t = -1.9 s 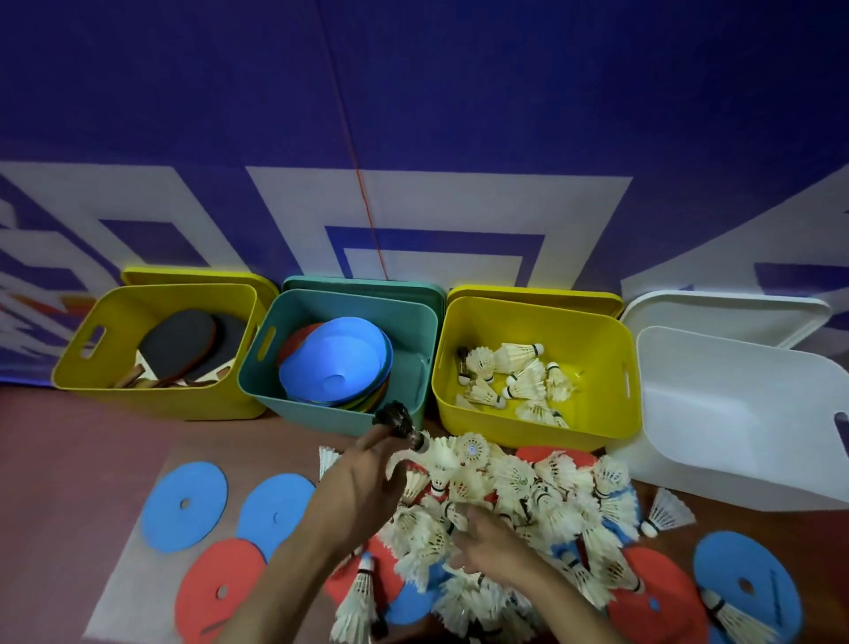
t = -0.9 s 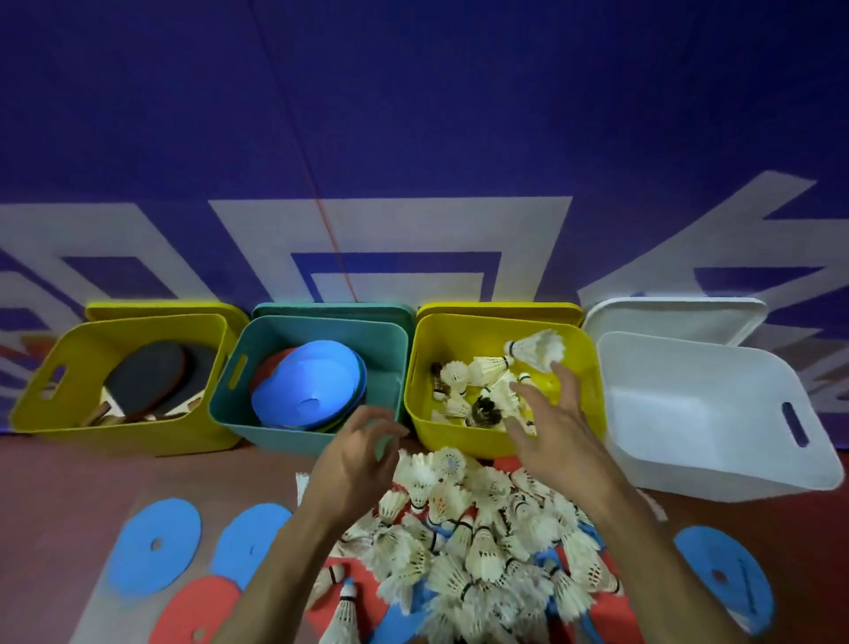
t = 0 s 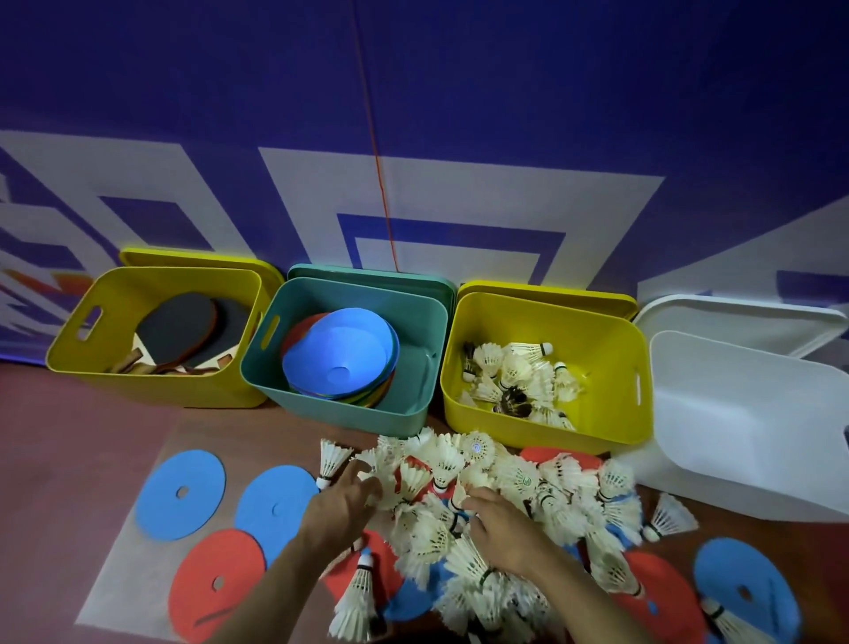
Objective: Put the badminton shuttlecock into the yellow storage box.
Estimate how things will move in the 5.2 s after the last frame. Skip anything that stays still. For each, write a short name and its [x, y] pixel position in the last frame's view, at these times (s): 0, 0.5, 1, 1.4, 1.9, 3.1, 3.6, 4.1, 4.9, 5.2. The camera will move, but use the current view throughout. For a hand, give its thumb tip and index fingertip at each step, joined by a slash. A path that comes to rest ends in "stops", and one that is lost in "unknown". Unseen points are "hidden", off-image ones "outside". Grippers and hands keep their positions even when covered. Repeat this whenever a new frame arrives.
white shuttlecock: [377, 478] [406, 423] [478, 335] [521, 368] hidden hidden hidden hidden hidden hidden
white shuttlecock: [467, 489] [527, 442] [584, 409] stops
white shuttlecock: hidden hidden hidden hidden hidden [562, 420] [536, 393] hidden hidden hidden
white shuttlecock: hidden hidden hidden hidden hidden [416, 481] [476, 382] [503, 371] [504, 386] [504, 386]
left hand: [377, 507]/[375, 495] [404, 448]/[396, 443] [482, 364]/[470, 361] [523, 375]/[523, 350] [404, 493]/[408, 487] [416, 483]/[424, 472] [470, 384]/[476, 366] [499, 374]/[504, 361] [462, 466]/[482, 461] [518, 494]/[528, 487]
right hand: [470, 514]/[461, 497] [543, 468]/[523, 455] [598, 444]/[583, 435] [591, 519]/[576, 513] [538, 535]/[531, 505] [580, 425]/[573, 408] [541, 399]/[543, 391] [605, 432]/[587, 417] [558, 485]/[552, 469] [609, 513]/[598, 493]

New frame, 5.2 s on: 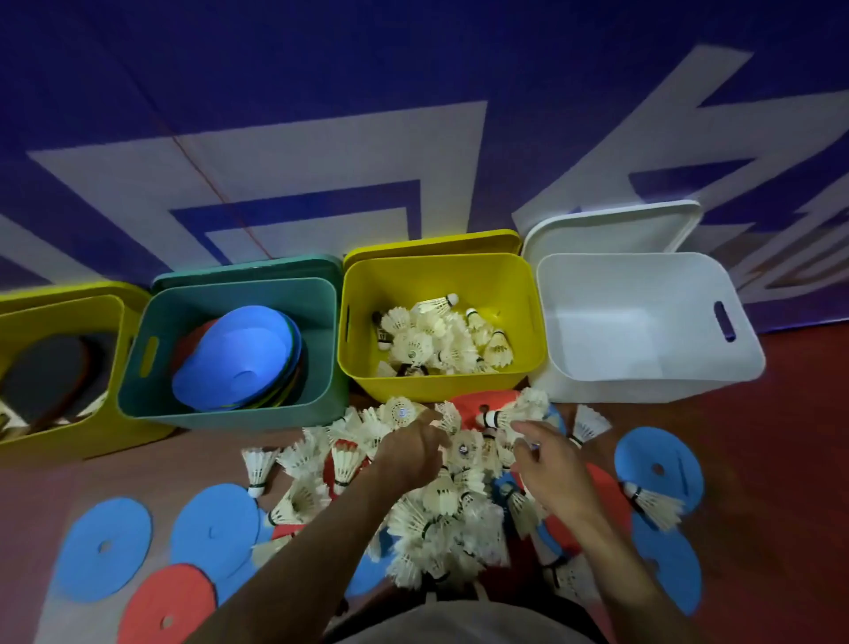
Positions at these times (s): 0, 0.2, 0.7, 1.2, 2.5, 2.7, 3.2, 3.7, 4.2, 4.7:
white shuttlecock: [517, 429] [526, 434] [442, 323] [442, 327] hidden hidden hidden hidden hidden hidden
white shuttlecock: [446, 418] [445, 415] [370, 373] [367, 315] [382, 309] stops
white shuttlecock: hidden hidden hidden hidden [501, 420] [505, 422] [459, 336] [459, 342] hidden hidden
white shuttlecock: hidden hidden hidden hidden [422, 416] [428, 419] [375, 402] [365, 326] [368, 335] [368, 335]
left hand: [438, 446]/[449, 437] [438, 441]/[446, 445] [348, 409]/[371, 390] [358, 339]/[372, 323] [433, 434]/[429, 416] [426, 431]/[413, 408] [392, 425]/[393, 388] [384, 340]/[388, 329] [398, 372]/[407, 364] [425, 437]/[423, 428]
right hand: [517, 440]/[509, 424] [532, 456]/[522, 435] [456, 337]/[442, 320] [452, 346]/[443, 336] [503, 441]/[493, 433] [509, 447]/[499, 435] [463, 352]/[449, 340] [478, 360]/[460, 355] [519, 449]/[501, 447] [516, 430]/[503, 430]

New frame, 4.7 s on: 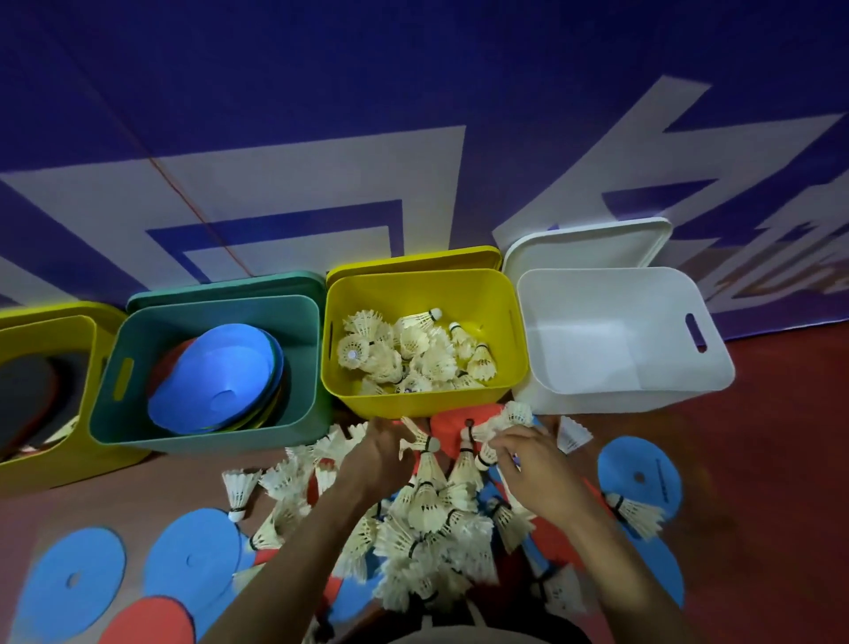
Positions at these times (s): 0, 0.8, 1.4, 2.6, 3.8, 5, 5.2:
white shuttlecock: [512, 418] [498, 418] [459, 347] hidden hidden hidden hidden
white shuttlecock: [418, 437] [420, 427] [388, 385] [431, 332] stops
white shuttlecock: hidden hidden hidden [522, 424] [585, 440] [483, 334] [479, 361]
white shuttlecock: [487, 432] [487, 432] [487, 432] [487, 432] [493, 433] [406, 397] [391, 385]
left hand: [411, 455]/[409, 445] [408, 445]/[415, 440] [378, 410]/[385, 401] [424, 379]/[436, 372] [484, 450]/[502, 436] [413, 451]/[425, 422] [407, 438]/[414, 408]
right hand: [501, 445]/[488, 445] [503, 434]/[486, 426] [478, 352]/[462, 340] [556, 465]/[543, 456] [588, 475]/[571, 461] [494, 345]/[481, 336] [513, 367]/[496, 359]

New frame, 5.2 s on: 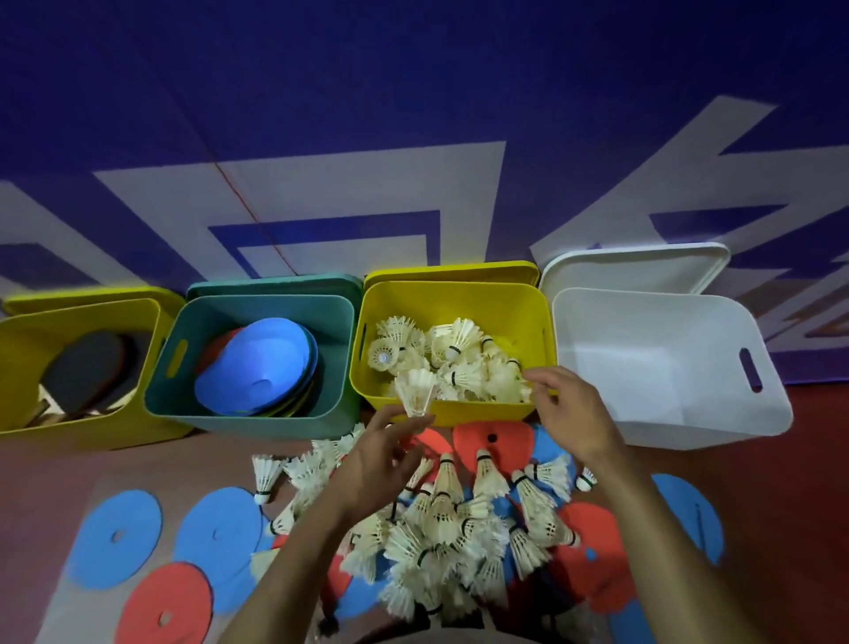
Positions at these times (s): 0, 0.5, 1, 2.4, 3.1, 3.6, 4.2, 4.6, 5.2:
white shuttlecock: [415, 390] [492, 321] [512, 347] [512, 347] hidden hidden hidden hidden hidden
white shuttlecock: [550, 475] [550, 475] [551, 468] [626, 512] [517, 332] [502, 348] stops
white shuttlecock: hidden hidden hidden [534, 481] [424, 405] [457, 339] [462, 352] [449, 347] [449, 347]
white shuttlecock: [550, 528] [550, 528] [550, 528] [550, 528] [550, 528] [550, 528] [541, 516] [561, 505] [599, 537]
white shuttlecock: [525, 551] [525, 551] [525, 551] [525, 551] [525, 551] [525, 551] [525, 551] [526, 551] [540, 531]
left hand: [423, 443]/[433, 415] [496, 357]/[501, 343] [479, 407]/[495, 400] [548, 519]/[545, 486] [409, 445]/[409, 403] [448, 356]/[442, 330] [457, 363]/[469, 348] [504, 528]/[511, 536] [515, 554]/[527, 537]
right hand: [538, 385]/[522, 375] [604, 496]/[589, 481] [549, 489]/[542, 478] [672, 556]/[644, 534] [516, 374]/[504, 347] [576, 544]/[560, 523] [553, 555]/[542, 538] [574, 547]/[560, 533] [608, 595]/[582, 540]

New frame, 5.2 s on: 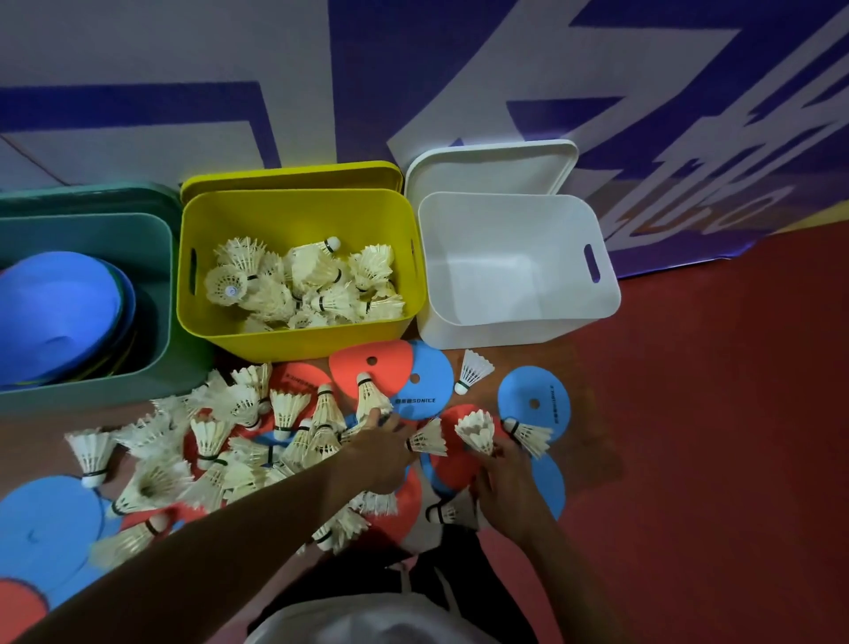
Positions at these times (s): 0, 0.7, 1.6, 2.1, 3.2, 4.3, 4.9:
white shuttlecock: [476, 432] [359, 256] [371, 264] stops
white shuttlecock: [427, 438] [298, 322] [276, 305] hidden hidden hidden hidden
white shuttlecock: [371, 397] [371, 397] [371, 397] [370, 397] [361, 314] [332, 294] [337, 305]
white shuttlecock: [326, 408] [326, 408] [326, 408] [326, 408] [294, 330] [252, 266] [254, 275]
left hand: [401, 465]/[413, 447] [283, 382]/[295, 353] [270, 326]/[245, 339] [278, 360]/[288, 360] [316, 364]/[309, 345] [249, 293]/[257, 252] [314, 432]/[332, 405]
right hand: [484, 479]/[461, 438] [361, 308]/[348, 284] [352, 322]/[351, 338] [385, 404]/[367, 385] [375, 343]/[343, 290] [310, 319]/[297, 300] [359, 468]/[349, 463]

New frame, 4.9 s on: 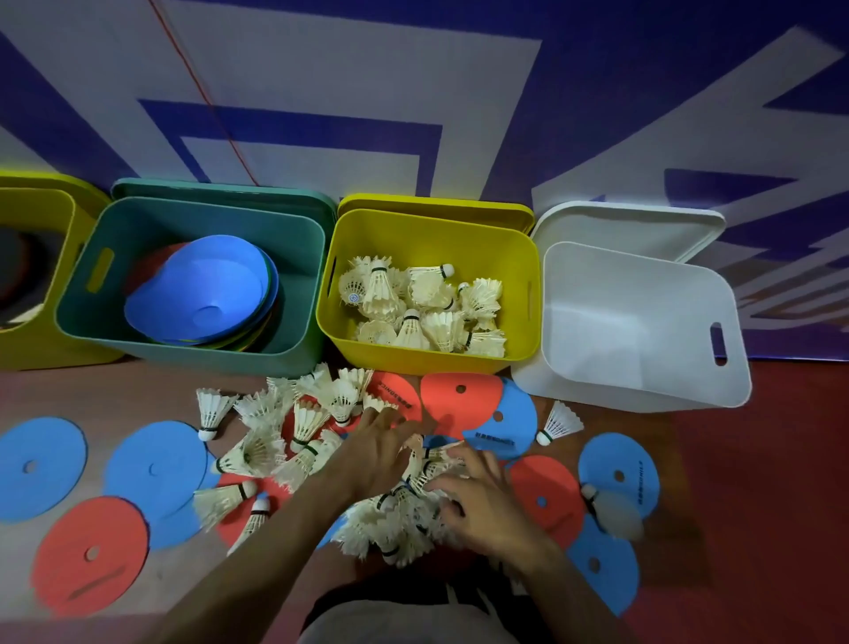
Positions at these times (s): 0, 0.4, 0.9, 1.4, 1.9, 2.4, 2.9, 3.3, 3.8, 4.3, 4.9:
white shuttlecock: [442, 461] [445, 464] [464, 393] [474, 332] hidden hidden hidden hidden hidden hidden hidden
white shuttlecock: [413, 451] [414, 452] [407, 432] [380, 405] [433, 255] [463, 276] [454, 270] stops
white shuttlecock: [558, 424] [558, 424] [558, 424] [558, 424] [558, 424] [559, 424] [559, 424] [554, 441] [543, 457] [530, 322] [497, 311]
white shuttlecock: hidden hidden [447, 460] [447, 460] [447, 460] [447, 460] [447, 460] [454, 462] [467, 439] [443, 401] [403, 357]
left hand: [406, 448]/[424, 426] [424, 465]/[422, 439] [417, 459]/[417, 437] [385, 430]/[390, 402] [446, 269]/[450, 249] [477, 283]/[482, 260] [456, 383]/[461, 374] [442, 474]/[442, 478] [468, 473]/[472, 460] [439, 446]/[453, 428] [397, 405]/[415, 382]
right hand: [443, 496]/[431, 487] [457, 512]/[438, 486] [461, 421]/[453, 384] [466, 331]/[466, 353] [469, 337]/[467, 349] [521, 376]/[506, 366] [561, 443]/[550, 428] [555, 462]/[552, 477] [547, 479]/[532, 470] [526, 355]/[515, 338] [471, 332]/[489, 342]

